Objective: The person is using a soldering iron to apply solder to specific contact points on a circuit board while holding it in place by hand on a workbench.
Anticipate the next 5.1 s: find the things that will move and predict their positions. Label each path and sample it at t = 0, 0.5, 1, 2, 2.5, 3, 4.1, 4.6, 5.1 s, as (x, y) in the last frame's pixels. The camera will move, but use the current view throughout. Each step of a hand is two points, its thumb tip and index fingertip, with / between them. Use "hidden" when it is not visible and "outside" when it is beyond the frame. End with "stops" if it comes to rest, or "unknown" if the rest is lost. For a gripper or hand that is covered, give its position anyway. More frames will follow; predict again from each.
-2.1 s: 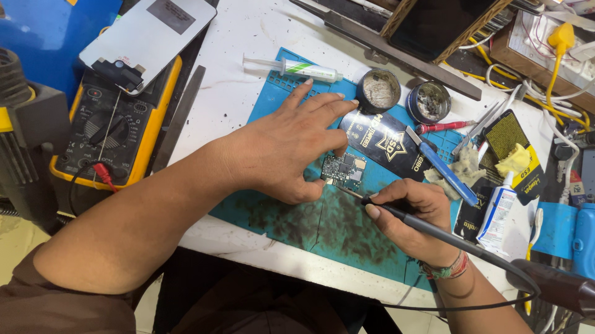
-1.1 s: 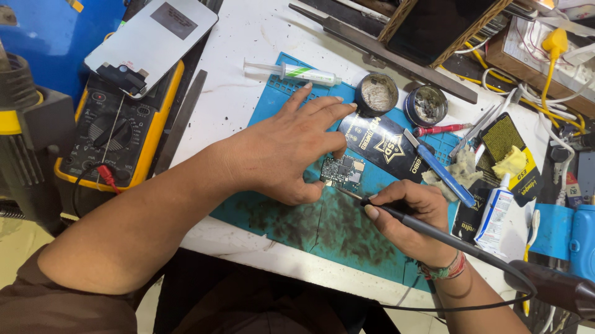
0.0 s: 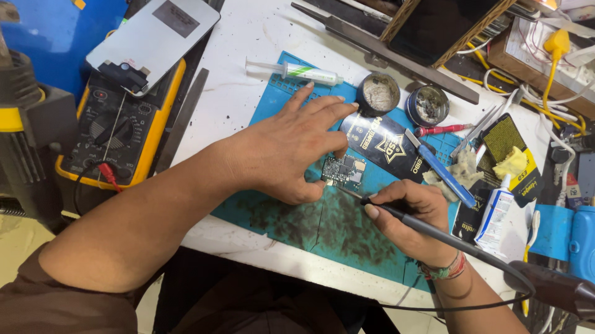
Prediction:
black soldering iron: (433, 232) (434, 234) (434, 233) (435, 235) (435, 236) (435, 236) (436, 234) (439, 236) (453, 235)
left hand: (313, 191)/(330, 157) (312, 191)/(331, 158) (313, 190)/(331, 157) (315, 192)/(333, 158) (315, 191)/(331, 159) (312, 191)/(331, 157) (313, 192)/(331, 159) (313, 192)/(333, 156) (315, 196)/(344, 144)
right hand: (370, 210)/(376, 206) (371, 211)/(377, 205) (371, 209)/(377, 203) (373, 211)/(378, 205) (372, 211)/(377, 206) (374, 211)/(378, 207) (375, 210)/(379, 204) (379, 210)/(383, 203) (395, 210)/(401, 207)

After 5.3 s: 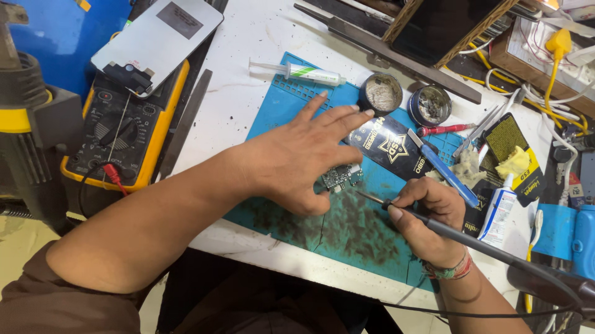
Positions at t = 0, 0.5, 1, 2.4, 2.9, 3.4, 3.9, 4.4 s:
left hand: (317, 199)/(352, 158) (321, 191)/(345, 143) stops
right hand: (395, 210)/(401, 208) (385, 205)/(391, 201) (385, 207)/(391, 202) (387, 204)/(391, 201) (384, 207)/(390, 203) stops

